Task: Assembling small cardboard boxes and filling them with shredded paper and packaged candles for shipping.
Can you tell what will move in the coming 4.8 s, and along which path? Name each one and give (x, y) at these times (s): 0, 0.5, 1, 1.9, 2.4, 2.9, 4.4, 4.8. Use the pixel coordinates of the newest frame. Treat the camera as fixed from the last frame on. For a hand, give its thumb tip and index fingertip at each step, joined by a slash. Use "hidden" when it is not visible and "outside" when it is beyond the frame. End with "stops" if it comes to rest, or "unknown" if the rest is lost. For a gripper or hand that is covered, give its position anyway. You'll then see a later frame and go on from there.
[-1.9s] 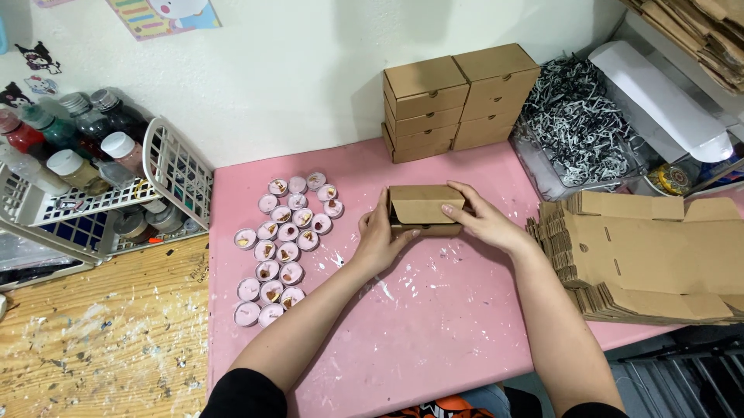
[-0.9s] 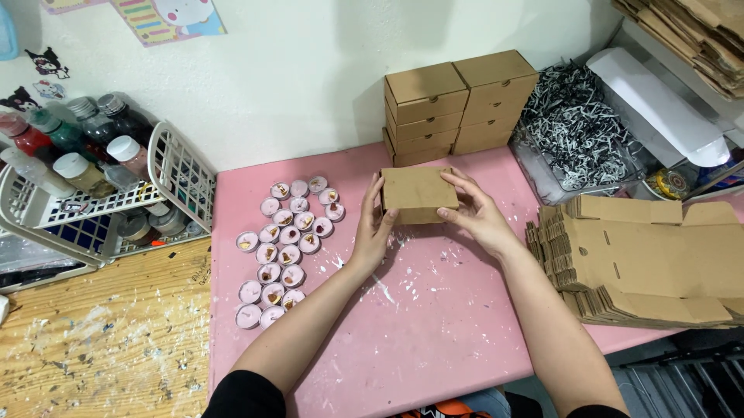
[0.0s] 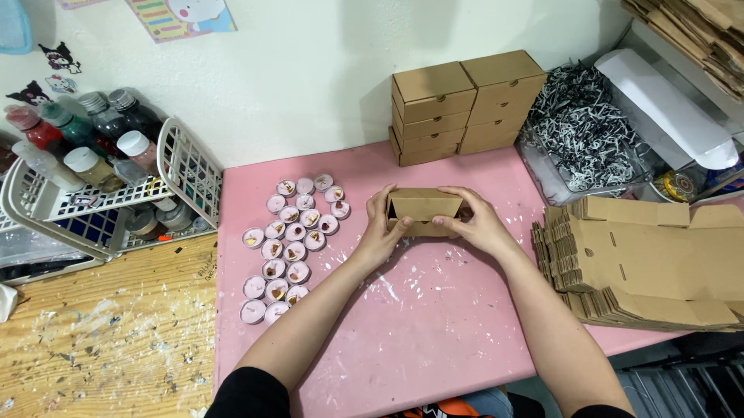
small brown cardboard box: (425, 211) (424, 209) (422, 191) (460, 132) (504, 60) stops
small brown cardboard box: (667, 260) (667, 260) (667, 260) (667, 260) (667, 260) (667, 260) (675, 272) (681, 266)
left hand: (410, 216)/(393, 183) (398, 208)/(393, 184) (395, 215)/(379, 177) (433, 175)/(417, 137) (470, 102)/(475, 61) (472, 104)/(476, 59) (553, 247)/(560, 233) (568, 271)/(568, 249)
right hand: (434, 223)/(439, 190) (438, 207)/(437, 188) (455, 196)/(459, 178) (498, 146)/(498, 134) (540, 66)/(542, 56) (544, 53)/(541, 52) (566, 243)/(576, 237) (631, 229)/(629, 226)

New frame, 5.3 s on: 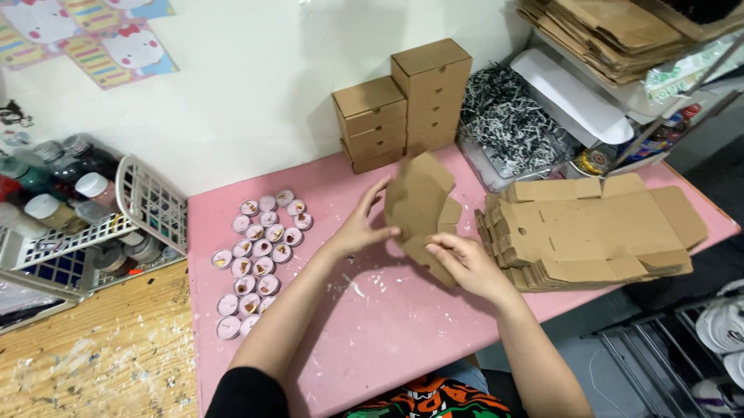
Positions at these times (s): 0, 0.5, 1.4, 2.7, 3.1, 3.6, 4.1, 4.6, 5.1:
small brown cardboard box: (421, 217) (398, 226) (395, 222) (407, 232) (401, 230) (409, 227) stops
bunch of black and white shredded paper: hidden hidden hidden hidden hidden hidden hidden (502, 143) (428, 157)
left hand: (403, 236)/(388, 175) (361, 230)/(353, 203) (383, 252)/(371, 214) (385, 245)/(385, 233) (379, 239)/(367, 212) (388, 236)/(381, 214) (472, 189)/(466, 163) (490, 148)/(497, 136) (415, 164)/(424, 152)
right hand: (431, 251)/(425, 248) (472, 209)/(465, 198) (430, 240)/(432, 212) (414, 249)/(416, 228) (426, 244)/(434, 217) (482, 198)/(483, 177) (534, 165)/(545, 152) (511, 135)/(513, 130) (522, 157)/(519, 147)

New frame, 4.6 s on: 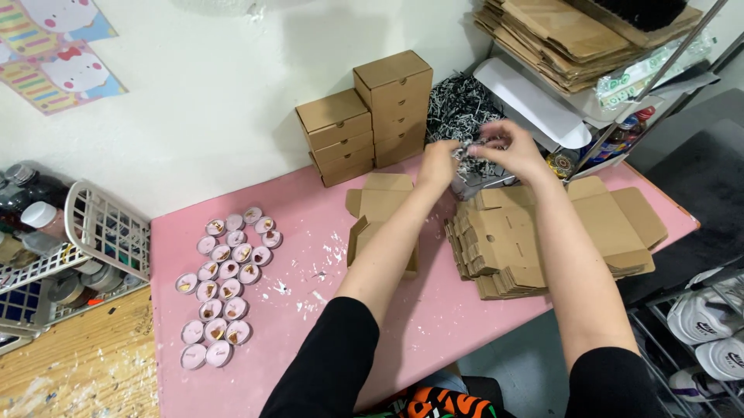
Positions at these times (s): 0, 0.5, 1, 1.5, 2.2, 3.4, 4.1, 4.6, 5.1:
bunch of black and white shredded paper: (467, 152) (390, 171) (371, 236) (370, 260) (376, 265) (379, 257) (382, 258) (359, 259) (359, 259)
small clear plastic bag: hidden hidden hidden hidden hidden hidden (468, 156) (429, 128) (344, 196)
left hand: (456, 157)/(462, 145) (381, 176)/(390, 164) (376, 229)/(376, 217) (372, 255)/(374, 252) (366, 261)/(362, 256) (382, 265)/(385, 254) (386, 269)/(385, 254) (385, 236)/(384, 217) (339, 198)/(344, 195)
right hand: (474, 145)/(476, 139) (489, 164)/(485, 154) (400, 231)/(395, 221) (396, 256)/(386, 252) (406, 260)/(393, 253) (456, 177)/(466, 154) (466, 152)/(473, 149) (444, 135)/(438, 128) (359, 243)/(356, 218)

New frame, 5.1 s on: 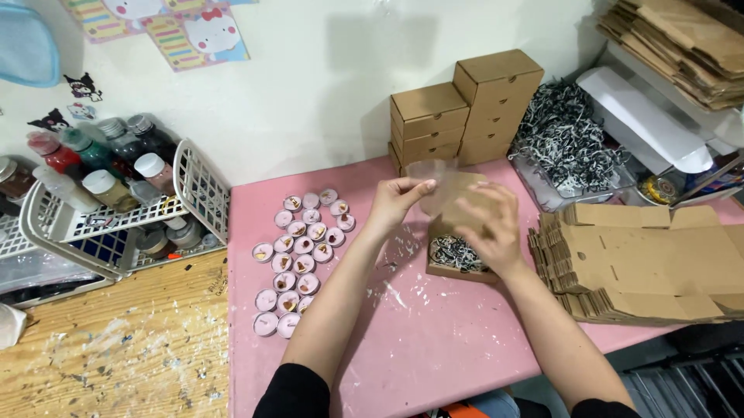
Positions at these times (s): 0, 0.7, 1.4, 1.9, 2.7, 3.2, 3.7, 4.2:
small clear plastic bag: (434, 186) (441, 223) (426, 212) (366, 186) (336, 179) (352, 197) (395, 245) (405, 250)
pink tealight candle: (335, 236) (335, 236) (335, 236) (335, 236) (351, 221) (364, 209) (413, 209) (421, 221)
left hand: (430, 187)/(432, 185) (450, 224)/(461, 184) (414, 189)/(408, 187) (356, 169)/(350, 166) (339, 165)/(335, 158) (355, 182)/(355, 174) (407, 225)/(411, 218) (412, 227)/(414, 225)
right hand: (450, 234)/(455, 208) (459, 228)/(458, 220) (444, 245)/(440, 241) (459, 250)/(465, 245) (349, 247)/(354, 226) (374, 227)/(367, 197) (434, 217)/(399, 186) (440, 222)/(419, 206)

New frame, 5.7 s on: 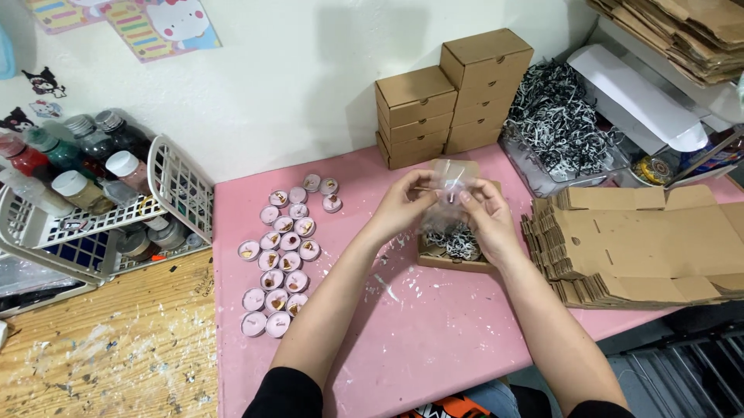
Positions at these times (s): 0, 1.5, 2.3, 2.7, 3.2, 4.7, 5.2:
small brown cardboard box: (458, 230) (452, 225) (437, 233) (419, 217) (414, 216) (414, 199) (418, 202)
small clear plastic bag: (448, 195) (437, 241) (437, 241) (437, 241) (437, 241) hidden hidden
pink tealight candle: (451, 193) (437, 241) (437, 241) hidden hidden hidden hidden
left hand: (437, 195)/(438, 177) (426, 272)/(423, 206) (425, 274)/(392, 215) (408, 241)/(370, 196) (401, 236)/(371, 197) (386, 221)/(364, 190) (414, 244)/(374, 197)
right hand: (460, 199)/(464, 181) (482, 210)/(492, 208) (465, 222)/(473, 183) (449, 219)/(444, 200) (430, 229)/(441, 202) (444, 210)/(451, 182) (461, 192)/(453, 196)

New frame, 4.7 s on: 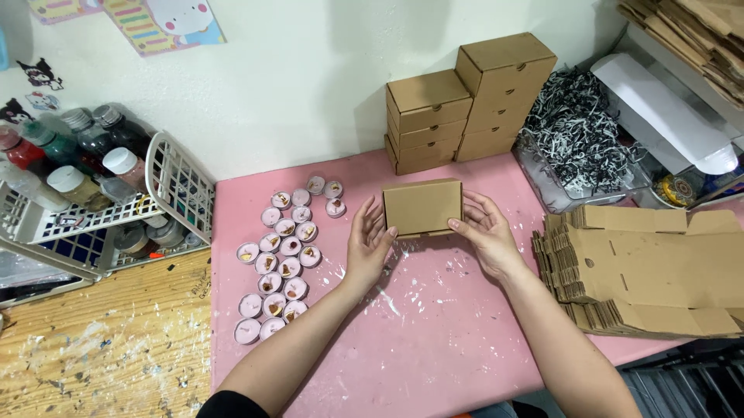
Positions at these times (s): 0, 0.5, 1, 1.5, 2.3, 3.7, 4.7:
small brown cardboard box: (423, 209) (427, 212) (410, 130) (431, 79) (432, 87) stops
small brown cardboard box blank: (665, 268) (665, 268) (665, 268) (665, 268) (684, 279) (455, 252) (435, 249)
left hand: (393, 230)/(371, 198) (420, 256)/(381, 206) (405, 156)/(356, 121) (419, 103)/(383, 80) (543, 253)/(553, 234) (424, 281)/(422, 229) (404, 263)/(402, 218)
right hand: (454, 222)/(462, 193) (472, 204)/(462, 207) (503, 144)/(528, 97) (498, 111)/(497, 64) (564, 257)/(587, 255) (447, 280)/(440, 281) (457, 261)/(473, 217)

